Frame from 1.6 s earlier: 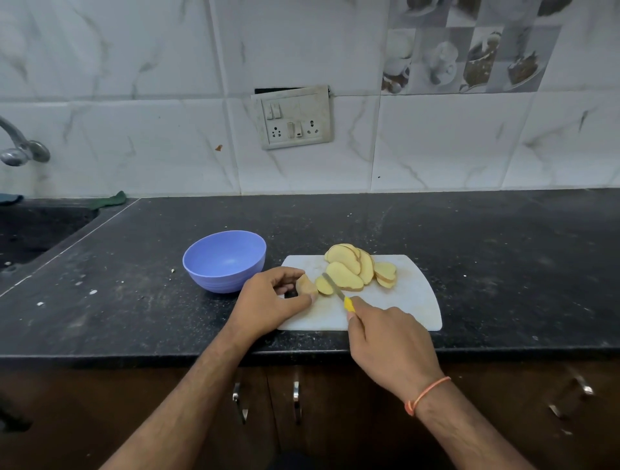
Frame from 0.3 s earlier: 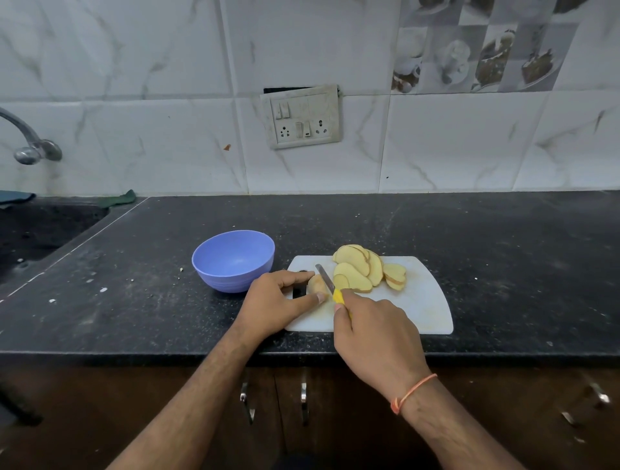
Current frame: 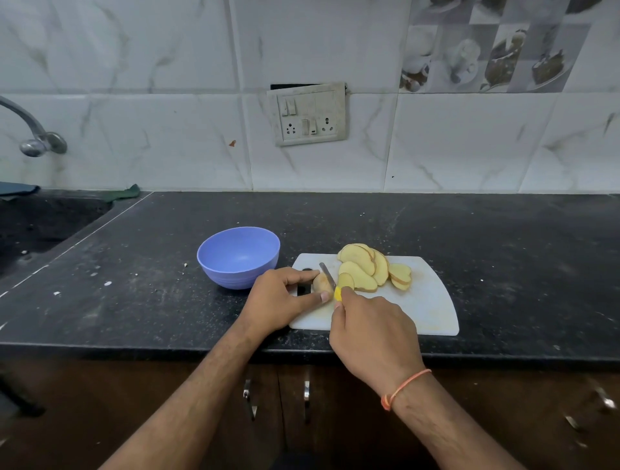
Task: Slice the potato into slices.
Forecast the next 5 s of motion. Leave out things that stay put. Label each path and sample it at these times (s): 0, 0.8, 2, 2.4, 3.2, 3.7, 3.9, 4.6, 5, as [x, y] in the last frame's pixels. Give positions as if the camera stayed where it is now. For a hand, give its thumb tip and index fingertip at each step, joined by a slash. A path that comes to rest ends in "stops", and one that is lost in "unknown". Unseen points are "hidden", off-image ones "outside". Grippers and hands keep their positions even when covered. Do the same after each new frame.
small knife with yellow handle: [337, 290] [351, 330] [338, 292] [339, 291] [336, 294] [336, 302] [339, 307] [377, 322] [383, 314]
right hand: [340, 296]/[343, 301] [355, 343]/[353, 315] [341, 302]/[343, 301] [344, 297]/[342, 295] [341, 305]/[338, 290] [338, 313]/[340, 308] [343, 320]/[343, 300] [386, 329]/[379, 317] [393, 321]/[385, 321]

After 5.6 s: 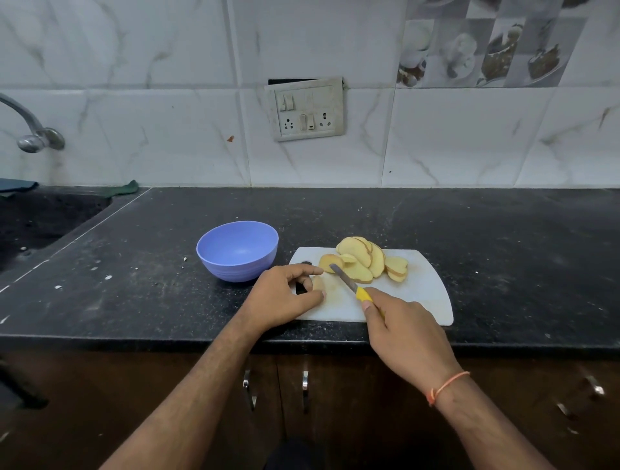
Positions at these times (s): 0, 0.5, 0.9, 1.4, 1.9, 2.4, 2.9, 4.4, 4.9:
small knife with yellow handle: [359, 292] [353, 304] [362, 312] [359, 307] [358, 313] [358, 304] [356, 299] [364, 324] [351, 303]
left hand: [319, 293]/[324, 272] [303, 303]/[321, 273] [302, 301]/[322, 278] [314, 303]/[322, 273] [316, 304]/[318, 268] [329, 300]/[325, 270] stops
right hand: [366, 297]/[359, 300] [362, 307]/[355, 321] [371, 317]/[385, 344] [366, 310]/[373, 334] [365, 317]/[374, 342] [363, 310]/[360, 312] [364, 304]/[368, 325] [371, 335]/[365, 306] [355, 308]/[353, 279]

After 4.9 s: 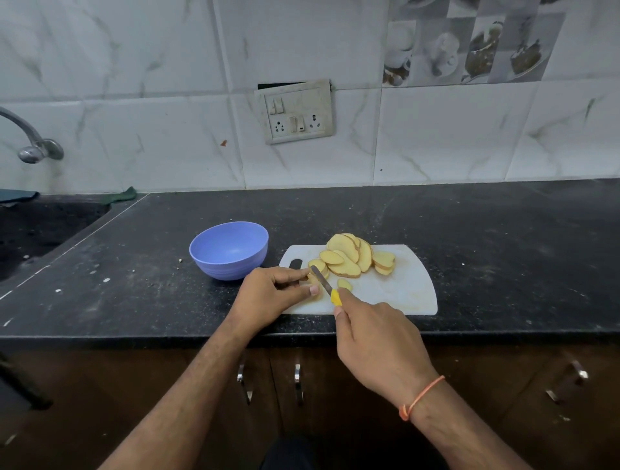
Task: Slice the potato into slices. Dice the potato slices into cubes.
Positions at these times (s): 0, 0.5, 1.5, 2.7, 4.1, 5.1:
small knife with yellow handle: [334, 295] [329, 295] [327, 304] [381, 282] [358, 293] [369, 270]
long oval potato slice: [343, 246] [343, 246] [343, 246] [343, 246] [321, 246] [315, 286]
left hand: [317, 289]/[311, 269] [317, 291]/[309, 272] [316, 290]/[309, 272] [304, 284]/[310, 275] [312, 239]/[316, 240] [314, 276]/[307, 277]
right hand: [337, 299]/[337, 272] [331, 301]/[333, 272] [335, 321]/[333, 284] [396, 282]/[386, 271] [377, 296]/[367, 282] [383, 275]/[382, 274]

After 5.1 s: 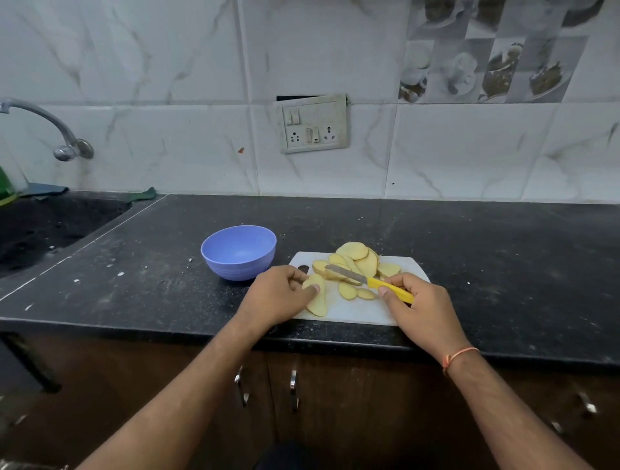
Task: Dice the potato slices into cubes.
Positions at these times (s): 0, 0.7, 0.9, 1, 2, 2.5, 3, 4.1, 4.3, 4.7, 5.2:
small knife with yellow handle: [370, 282] [369, 276] [357, 279] [349, 282] [329, 308] [342, 323] [325, 294] [329, 304] [321, 299] [318, 308] [331, 329]
left hand: [316, 284]/[309, 285] [319, 309]/[312, 283] [318, 308]/[311, 281] [319, 310]/[310, 281] [318, 308]/[310, 284] [318, 308]/[310, 285] [314, 308]/[307, 287] [309, 307]/[304, 290] stops
right hand: [383, 288]/[383, 287] [381, 281]/[373, 284] [370, 282]/[364, 287] [361, 286]/[356, 291] [330, 314]/[332, 306] [346, 323]/[354, 339] [329, 295]/[330, 303] [331, 305]/[328, 292] [321, 299]/[321, 291] [317, 314]/[318, 298] [332, 334]/[332, 324]

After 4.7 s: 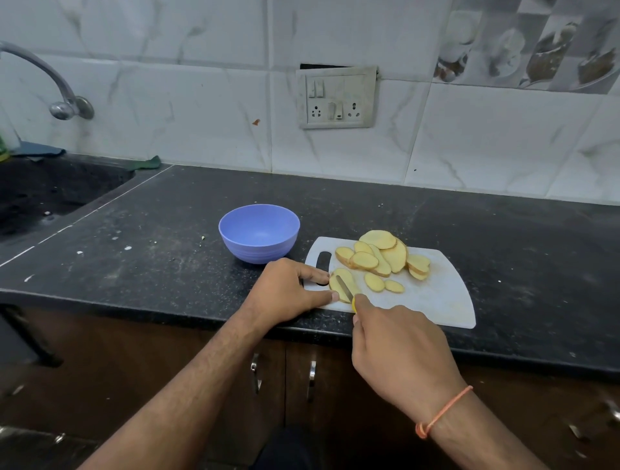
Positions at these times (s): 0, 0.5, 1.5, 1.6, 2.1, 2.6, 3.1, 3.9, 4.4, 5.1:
small knife with yellow handle: [354, 301] [374, 327] [367, 325] [373, 328] [411, 268] [416, 267] [412, 277] [384, 308] [404, 319] [369, 306]
left hand: [335, 297]/[329, 280] [335, 297]/[330, 280] [331, 293]/[325, 273] [331, 293]/[325, 273] [360, 288]/[328, 267] [345, 291]/[338, 264] [333, 291]/[345, 259] [340, 288]/[335, 267] [337, 288]/[334, 267] [341, 287]/[332, 271]
right hand: [355, 308]/[353, 289] [378, 333]/[373, 321] [371, 337]/[364, 302] [378, 339]/[368, 307] [420, 277]/[413, 258] [427, 281]/[421, 260] [423, 288]/[414, 264] [394, 324]/[384, 287] [413, 343]/[400, 304] [378, 323]/[371, 283]

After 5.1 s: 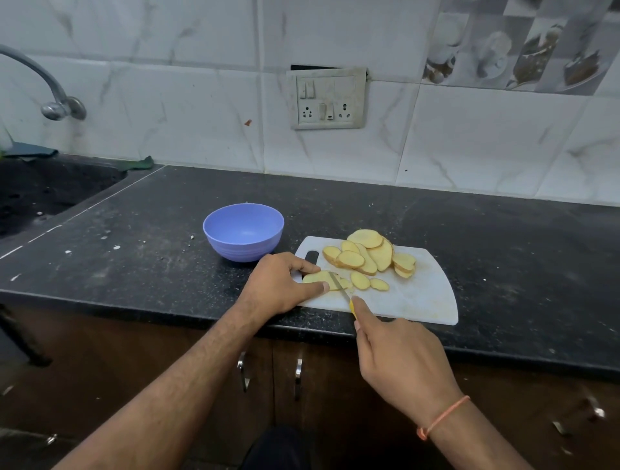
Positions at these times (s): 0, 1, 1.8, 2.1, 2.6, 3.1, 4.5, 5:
small knife with yellow handle: [351, 303] [339, 296] [346, 297] [330, 297] [352, 329] [349, 301] [387, 273] [395, 260]
left hand: [327, 286]/[319, 270] [318, 286]/[313, 270] [316, 288]/[310, 274] [314, 289]/[310, 277] [315, 288]/[311, 273] [315, 294]/[312, 270] [319, 294]/[318, 274] [328, 261]/[331, 260]
right hand: [359, 320]/[354, 281] [344, 313]/[342, 276] [352, 312]/[349, 280] [334, 311]/[334, 278] [361, 356]/[355, 316] [352, 319]/[349, 286] [400, 291]/[391, 262] [409, 270]/[397, 250]

